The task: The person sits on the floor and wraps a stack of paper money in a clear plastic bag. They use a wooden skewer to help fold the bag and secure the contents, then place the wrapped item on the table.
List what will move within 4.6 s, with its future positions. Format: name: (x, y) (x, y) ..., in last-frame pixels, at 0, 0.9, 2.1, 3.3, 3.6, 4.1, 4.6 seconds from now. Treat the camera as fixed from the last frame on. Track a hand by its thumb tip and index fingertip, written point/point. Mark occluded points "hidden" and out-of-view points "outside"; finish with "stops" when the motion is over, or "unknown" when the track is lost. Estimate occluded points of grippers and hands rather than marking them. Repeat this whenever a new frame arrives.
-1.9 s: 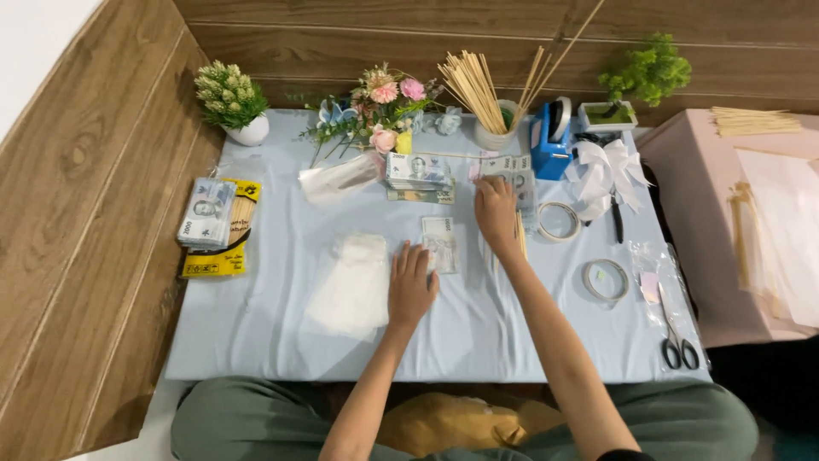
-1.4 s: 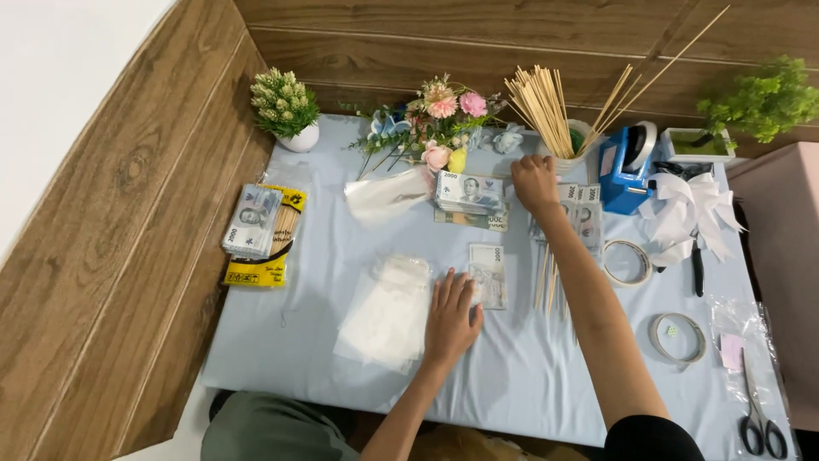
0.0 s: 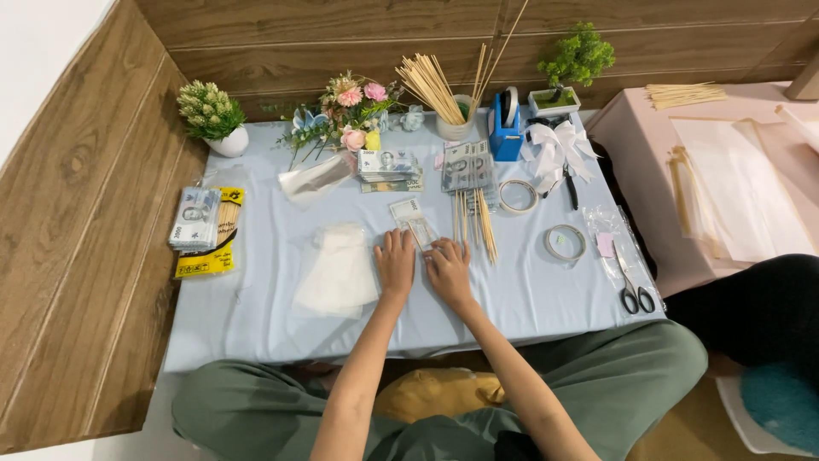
wooden skewer: (422, 241) (422, 237) (420, 235) (430, 256) stops
right hand: (426, 260)/(425, 256) (432, 260)/(424, 249) (431, 262)/(421, 246) (524, 128)/(522, 135) (514, 128)/(517, 130) (522, 152)/(522, 153) (486, 191)/(482, 184)

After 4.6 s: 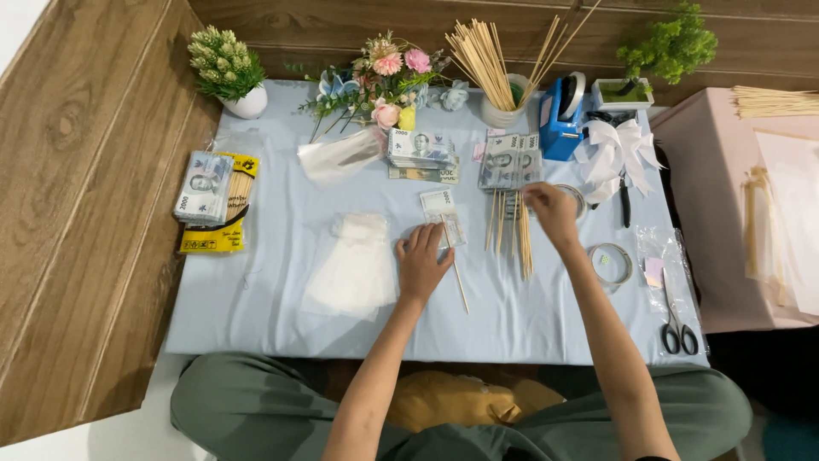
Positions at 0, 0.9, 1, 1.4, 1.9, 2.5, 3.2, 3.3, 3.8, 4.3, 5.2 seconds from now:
banknote in clear sleeve: (443, 218) (438, 210) (438, 212) (436, 210) (440, 211) (442, 216) (443, 214) (464, 202) (495, 159) stops
wooden skewer: (456, 265) (461, 276) (462, 276) (460, 275) (460, 275) (456, 264) (465, 256) (478, 249) (499, 216) stops
left hand: (452, 250)/(443, 226) (455, 251)/(444, 232) (453, 252)/(445, 233) (453, 250)/(445, 236) (454, 250)/(446, 236) (430, 238)/(440, 224) (434, 276)/(435, 256) (436, 275)/(434, 255) (441, 273)/(437, 257) (423, 269)/(436, 261) (341, 269)/(337, 272)
right hand: (526, 196)/(522, 188) (448, 234)/(441, 189) (450, 235)/(441, 190) (447, 231)/(440, 191) (451, 239)/(450, 197) (471, 235)/(471, 218) (475, 276)/(480, 276) (485, 268)/(489, 270) (505, 200)/(504, 217) (451, 249)/(446, 248) (446, 260)/(439, 252)

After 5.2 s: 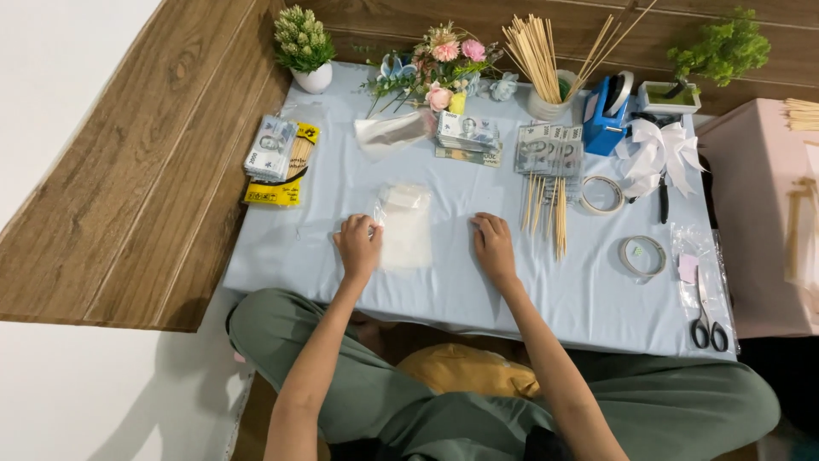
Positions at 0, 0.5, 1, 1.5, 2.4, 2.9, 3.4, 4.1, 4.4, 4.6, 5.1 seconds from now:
clear plastic sleeve: (389, 218) (389, 235) (389, 234) (494, 149) (475, 224) (479, 230) (477, 218) (445, 214) (451, 208) (450, 208) (443, 201)
2000 rupiah banknote: hidden hidden hidden hidden hidden hidden hidden (471, 131) (470, 128) (471, 127) (498, 179)
left hand: (380, 229)/(376, 231) (385, 217)/(384, 216) (379, 209)/(382, 210) (391, 228)/(389, 215) (445, 241)/(443, 204) (436, 240)/(454, 195) (481, 226)/(471, 204) (463, 212)/(459, 209) (461, 208)/(461, 204) (462, 205)/(461, 201) (458, 201)/(457, 197)
right hand: (478, 230)/(473, 222) (478, 221)/(474, 214) (397, 217)/(398, 216) (486, 136)/(487, 139) (479, 262)/(473, 239) (485, 231)/(487, 213) (489, 220)/(488, 214) (495, 143)/(505, 151) (486, 138)/(506, 139) (492, 138)/(503, 141) (516, 193)/(521, 187)

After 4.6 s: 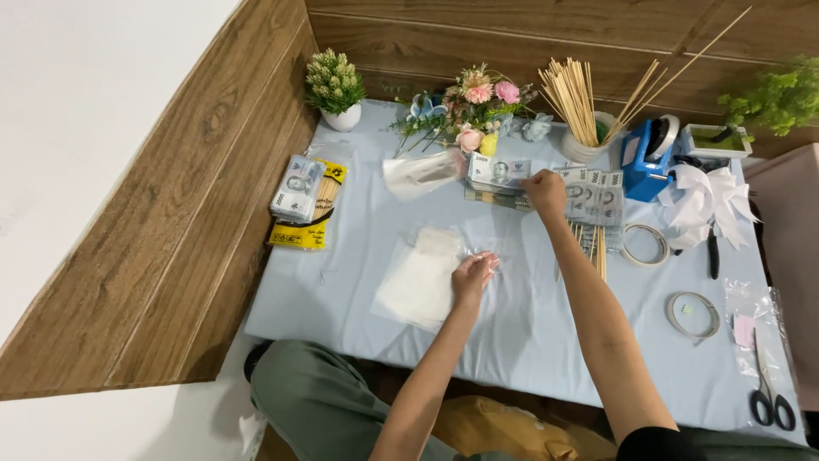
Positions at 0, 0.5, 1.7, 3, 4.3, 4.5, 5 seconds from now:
2000 rupiah banknote: (499, 170) (529, 230) (529, 267) (518, 266) stops
right hand: (521, 182)/(533, 186) (549, 247)/(554, 240) (540, 287)/(541, 277) stops

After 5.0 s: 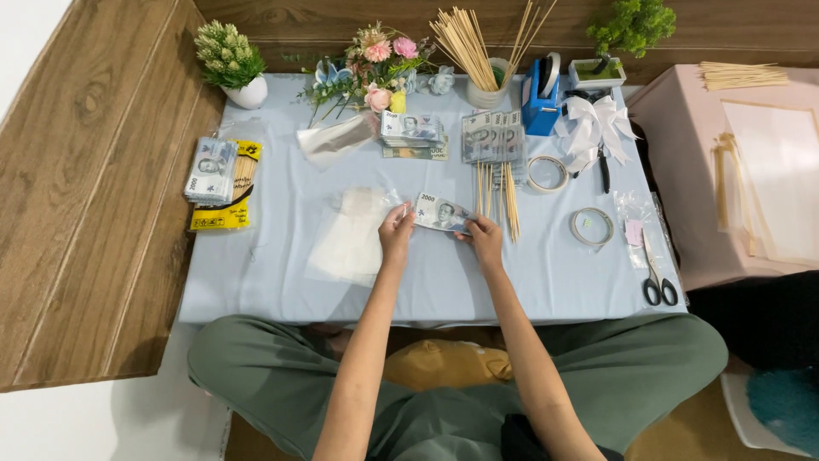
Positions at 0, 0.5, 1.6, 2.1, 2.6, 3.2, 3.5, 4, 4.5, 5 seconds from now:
clear plastic sleeve: (397, 202) (398, 206) (406, 209) (409, 209) (413, 211) stops
2000 rupiah banknote: (444, 214) (444, 215) (437, 215) (432, 215) (427, 216) stops
left hand: (414, 212)/(409, 203) (418, 213)/(412, 202) (426, 213)/(416, 206) (428, 220)/(422, 224) (431, 217)/(424, 229) (397, 211)/(404, 209) (406, 213)/(408, 212) (423, 219)/(413, 211) stops
right hand: (466, 221)/(464, 215) (467, 221)/(465, 217) (457, 217)/(460, 220) (449, 220)/(455, 223) (451, 221)/(454, 220) (458, 220)/(458, 221) (457, 222)/(458, 221) stops

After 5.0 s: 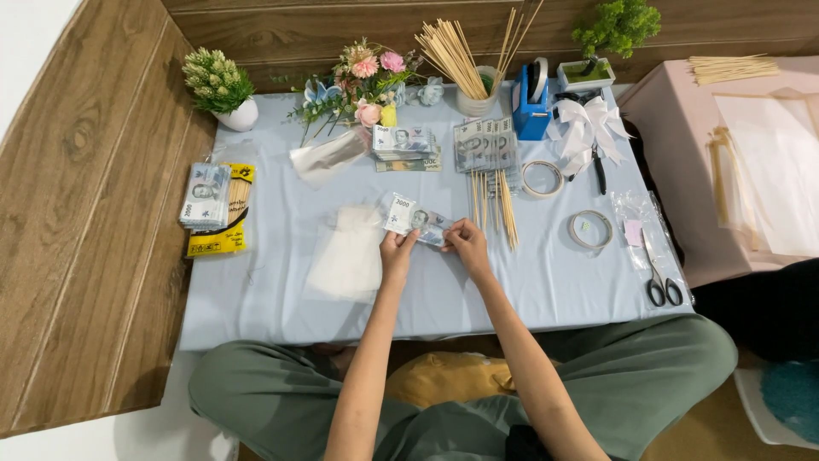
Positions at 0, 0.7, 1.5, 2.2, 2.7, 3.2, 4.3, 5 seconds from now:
left hand: (420, 226)/(406, 216) (430, 230)/(419, 240) (418, 230)/(415, 243) (426, 229)/(420, 246) (414, 223)/(417, 224) (417, 227)/(415, 225) (439, 227)/(424, 244) (440, 224)/(428, 237)

